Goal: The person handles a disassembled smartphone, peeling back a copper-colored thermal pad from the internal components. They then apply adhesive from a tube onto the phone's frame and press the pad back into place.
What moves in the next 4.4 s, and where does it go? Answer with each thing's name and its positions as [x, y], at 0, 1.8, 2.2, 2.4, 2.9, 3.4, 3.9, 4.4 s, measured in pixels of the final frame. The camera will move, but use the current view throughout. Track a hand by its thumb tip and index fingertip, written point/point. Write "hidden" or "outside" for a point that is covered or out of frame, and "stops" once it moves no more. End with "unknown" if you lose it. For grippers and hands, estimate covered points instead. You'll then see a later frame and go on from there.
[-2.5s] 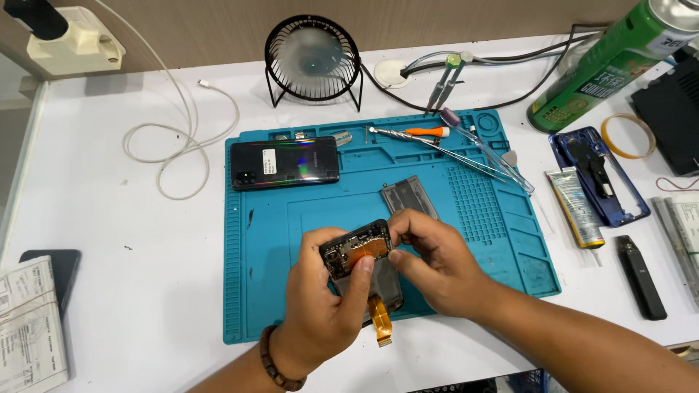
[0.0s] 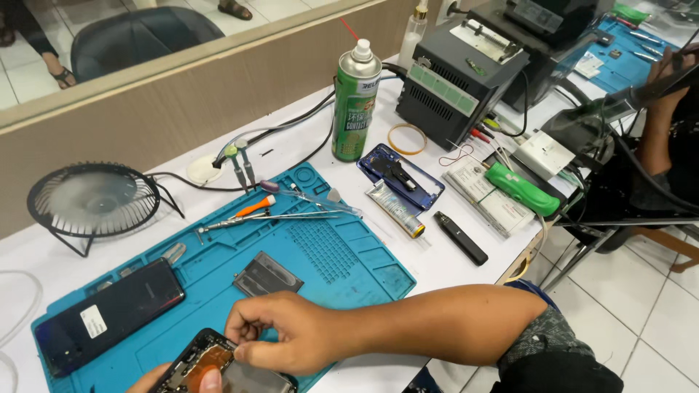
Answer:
disassembled smartphone with copper pad: [218, 373] [208, 373] [212, 389] [205, 387] [206, 355] [216, 331] outside outside
right hand: [238, 351]/[237, 348] [236, 354]/[226, 337] [228, 356]/[231, 353] [224, 354]/[231, 356] [231, 317]/[233, 316] [238, 302]/[229, 290] [246, 268]/[252, 269] [222, 323]/[202, 310]

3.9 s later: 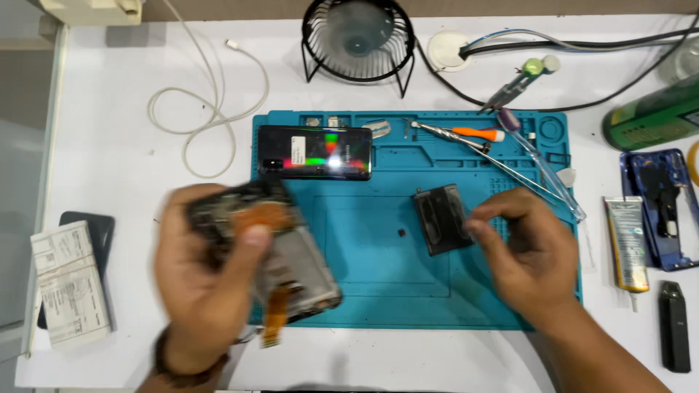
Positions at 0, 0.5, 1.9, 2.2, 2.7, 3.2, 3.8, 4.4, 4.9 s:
disassembled smartphone with copper pad: [268, 251] [276, 308] [371, 284] [360, 287] [363, 287] [348, 292] [358, 293] [358, 299] [361, 298]
tiny black phone component: [402, 233] [402, 233] [408, 230] [379, 226] [379, 232] hidden hidden hidden hidden
left hand: [257, 234]/[230, 205] [272, 281]/[259, 257] [373, 247]/[370, 209] [367, 251]/[370, 220] [365, 249]/[369, 222] [355, 240]/[359, 238] [357, 245]/[364, 235] stops
right hand: [475, 223]/[476, 226] [409, 242]/[401, 220] [419, 229]/[406, 220] [382, 238]/[379, 227] [381, 241]/[381, 234] [373, 257]/[374, 246] [369, 248]/[365, 233] [372, 249]/[362, 237] [370, 246]/[368, 240]

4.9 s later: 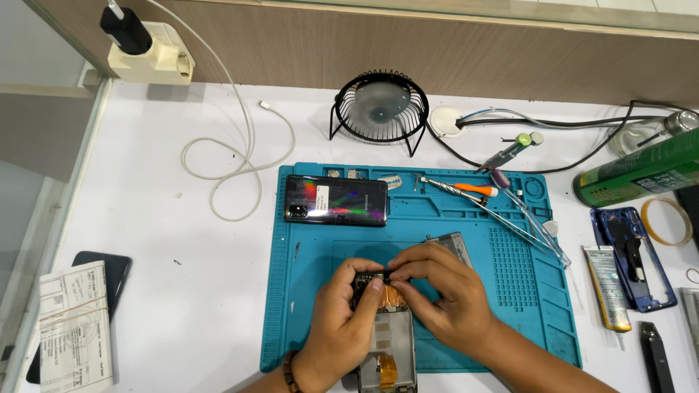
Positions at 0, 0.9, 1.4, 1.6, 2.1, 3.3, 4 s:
disassembled smartphone with copper pad: [386, 333] [383, 334] [382, 327] [381, 325] [381, 326] [373, 273] [385, 309]
left hand: [380, 278]/[385, 273] [386, 285]/[386, 275] [389, 290]/[388, 278] [389, 290]/[386, 282] [382, 290]/[384, 281] [344, 258]/[341, 242] [364, 325]/[374, 307]
right hand: [395, 282]/[393, 276] [396, 285]/[394, 281] [400, 288]/[398, 280] [399, 285]/[398, 276] [399, 287]/[395, 273] [397, 278]/[386, 282] [400, 302]/[388, 288]

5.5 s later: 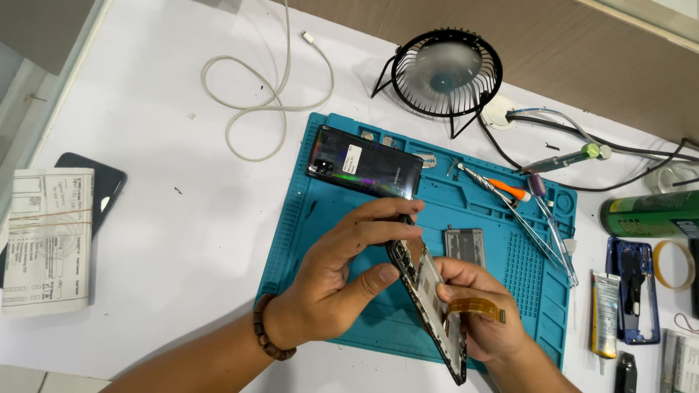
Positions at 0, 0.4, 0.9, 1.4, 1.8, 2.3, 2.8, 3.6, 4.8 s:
disassembled smartphone with copper pad: [426, 297] [422, 282] [408, 251] [396, 220] [383, 231] [378, 230] [376, 231] [373, 230] [410, 260]
left hand: [392, 265]/[417, 230] [392, 259]/[404, 203] [395, 250]/[393, 210] [375, 228]/[373, 179] [365, 230]/[377, 183] [361, 228]/[376, 189] [360, 232]/[366, 186] [368, 234]/[368, 190] [397, 271]/[388, 200]
right hand: [436, 285]/[419, 289] [432, 278]/[416, 276] [455, 257]/[431, 237] [451, 291]/[442, 249] [426, 309]/[427, 266] [414, 309]/[425, 276] [420, 304]/[427, 276] [429, 294]/[429, 276] [418, 295]/[434, 265]

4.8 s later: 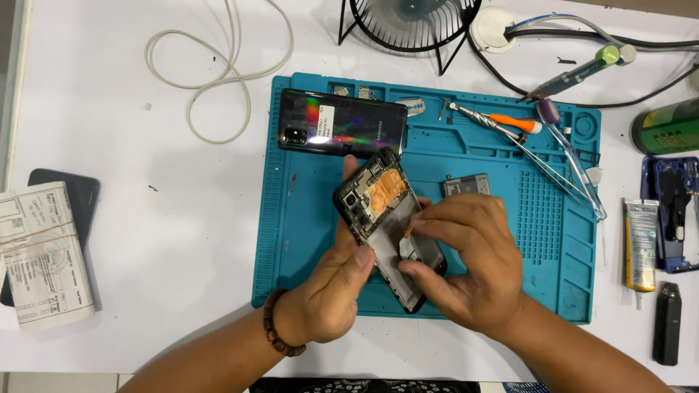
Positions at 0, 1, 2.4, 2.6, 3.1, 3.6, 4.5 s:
disassembled smartphone with copper pad: [389, 229] [399, 235] [398, 239] [395, 240] [397, 239] [382, 201] [355, 195]
left hand: [371, 245]/[357, 166] [401, 272]/[366, 171] [409, 281]/[377, 179] [409, 283]/[377, 181] [407, 289]/[377, 178] [372, 224]/[358, 149] [356, 196]/[351, 160]
right hand: [402, 265]/[418, 230] [424, 261]/[470, 249] [418, 258]/[410, 234] [419, 257]/[410, 235] [428, 262]/[415, 234] [429, 231]/[416, 213] [446, 228]/[470, 174]

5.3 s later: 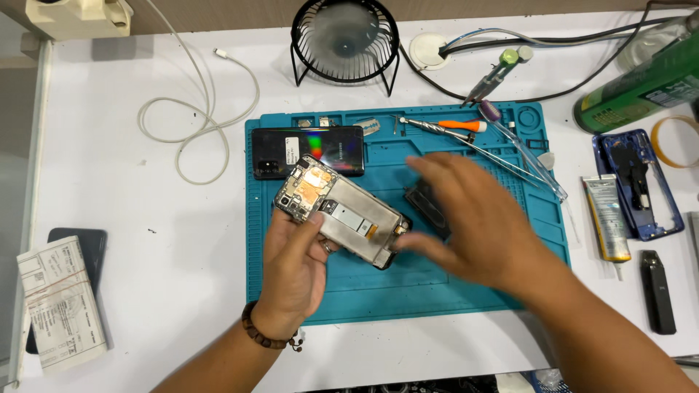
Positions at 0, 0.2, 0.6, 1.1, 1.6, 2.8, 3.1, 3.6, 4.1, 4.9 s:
disassembled smartphone with copper pad: [342, 213] [346, 212] [369, 273] stops
yellow and silver adhesive tube: [607, 218] [607, 218] [607, 218] [607, 218] [600, 208] [434, 349] [436, 354] [427, 268] [417, 261] [414, 262]
small white tube cap: [619, 272] [619, 272] [619, 272] [619, 272] hidden [367, 341] [347, 336] [325, 301] [335, 304] [339, 305]
left hand: [318, 215]/[317, 184] [319, 218]/[330, 186] [352, 301]/[310, 227] [347, 314]/[330, 251] [322, 290]/[323, 293] [337, 348]/[363, 327] [319, 309]/[324, 357] [312, 304]/[313, 299] [320, 302]/[323, 296] [323, 303]/[326, 295]
right hand: [397, 249]/[412, 164] [374, 262]/[377, 199] [405, 306]/[394, 253] [418, 314]/[406, 262] [592, 234]/[624, 211] [410, 384]/[397, 333] [415, 383]/[402, 334] [395, 285]/[393, 251] [389, 275]/[387, 246] [387, 275]/[385, 248]

